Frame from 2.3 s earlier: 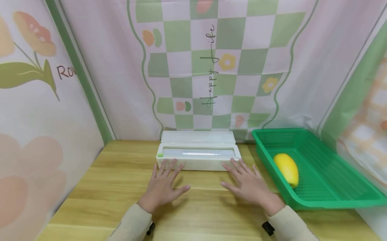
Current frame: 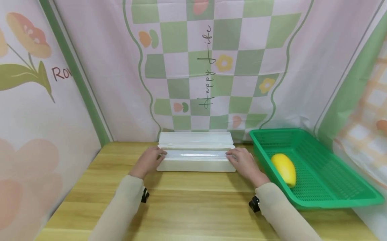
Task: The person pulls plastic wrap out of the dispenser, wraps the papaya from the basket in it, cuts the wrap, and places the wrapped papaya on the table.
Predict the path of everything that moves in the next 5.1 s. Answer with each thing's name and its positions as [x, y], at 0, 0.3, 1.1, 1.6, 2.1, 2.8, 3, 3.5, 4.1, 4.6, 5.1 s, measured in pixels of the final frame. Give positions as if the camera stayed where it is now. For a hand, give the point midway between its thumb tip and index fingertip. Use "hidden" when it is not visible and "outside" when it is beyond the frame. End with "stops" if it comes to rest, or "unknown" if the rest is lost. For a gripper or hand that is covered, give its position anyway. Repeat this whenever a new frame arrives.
clear plastic wrap sheet: [196, 155] [196, 155] [196, 155] [196, 155] [196, 152] [197, 150] [197, 149] [197, 147] [197, 143] [197, 139] [198, 135]
left hand: [174, 156] [173, 157] [172, 154] [173, 156] [174, 152] [173, 147] [173, 145] [172, 140] [170, 133] [168, 126] [166, 120]
right hand: [234, 155] [234, 156] [235, 155] [234, 156] [235, 151] [237, 146] [238, 145] [239, 141] [242, 134] [245, 128] [248, 121]

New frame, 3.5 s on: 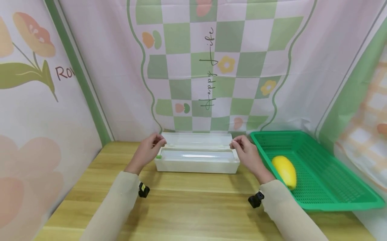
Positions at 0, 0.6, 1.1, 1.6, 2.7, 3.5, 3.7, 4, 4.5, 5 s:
clear plastic wrap sheet: [198, 148] [198, 144] [198, 140] [199, 136] [201, 129] [201, 125] [201, 127] [201, 132] [200, 141] [200, 154]
left hand: [173, 141] [172, 133] [170, 127] [168, 120] [163, 105] [161, 98] [160, 105] [160, 114] [162, 127] [166, 146]
right hand: [241, 142] [243, 135] [247, 129] [249, 122] [259, 109] [265, 100] [267, 107] [269, 117] [268, 133] [262, 149]

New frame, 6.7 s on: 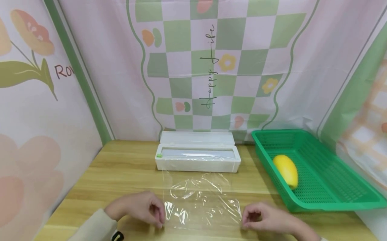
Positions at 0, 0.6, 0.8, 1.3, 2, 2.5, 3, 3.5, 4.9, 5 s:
clear plastic wrap sheet: [200, 198] [200, 203] stops
left hand: [170, 225] [170, 234] [170, 234] [177, 218] [176, 214] stops
right hand: [253, 226] [251, 234] [251, 234] [251, 235] [251, 232] [258, 209] [282, 161] [294, 153] [294, 163] [294, 163]

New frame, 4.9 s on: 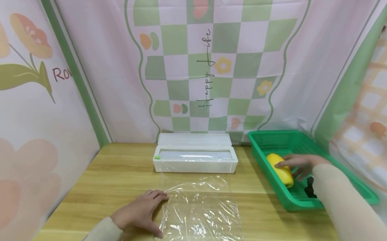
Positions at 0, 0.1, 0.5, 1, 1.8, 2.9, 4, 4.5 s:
yellow papaya: [280, 170] [280, 170] [280, 160] [271, 147] [233, 161] [200, 197] [194, 199] [194, 198]
clear plastic wrap sheet: [200, 206] [199, 206] [199, 206] [200, 206] [200, 206] hidden [200, 217] [200, 217]
right hand: [290, 162] [289, 162] [291, 154] [277, 141] [240, 158] [207, 194] stops

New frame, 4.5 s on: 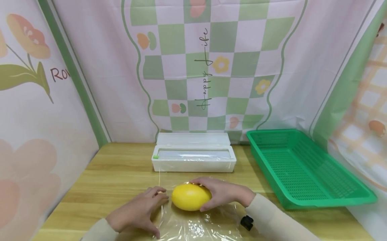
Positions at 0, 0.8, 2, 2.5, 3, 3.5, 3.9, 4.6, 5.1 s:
clear plastic wrap sheet: [198, 216] [199, 214] [199, 214] [198, 213] [195, 212] [196, 212] [195, 192] [195, 188] [195, 186]
left hand: [174, 215] [169, 228] [166, 236] [169, 227] [169, 219] [169, 218] [168, 209] [172, 186] [177, 181]
right hand: [203, 195] [205, 194] [208, 194] [215, 185] [229, 226] [235, 229] [235, 211] [231, 192] [226, 190]

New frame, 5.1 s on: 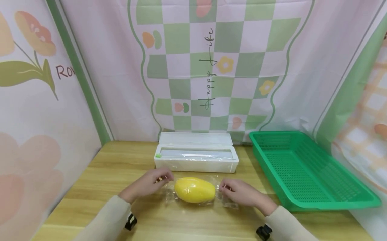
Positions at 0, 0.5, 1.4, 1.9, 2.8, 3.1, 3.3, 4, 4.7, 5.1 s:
yellow papaya: [195, 190] [195, 190] [195, 191] [196, 189] [195, 197] [195, 196] [195, 194] [195, 189] [195, 182] [196, 179]
clear plastic wrap sheet: [197, 186] [197, 187] [196, 186] [196, 184] [195, 185] [196, 185] [196, 184] [195, 181] [196, 177] [196, 175]
left hand: [180, 180] [183, 181] [193, 186] [192, 186] [190, 194] [192, 194] [193, 194] [192, 188] [194, 184] [193, 179]
right hand: [228, 190] [225, 182] [215, 192] [215, 192] [214, 198] [213, 197] [211, 198] [212, 191] [212, 185] [213, 180]

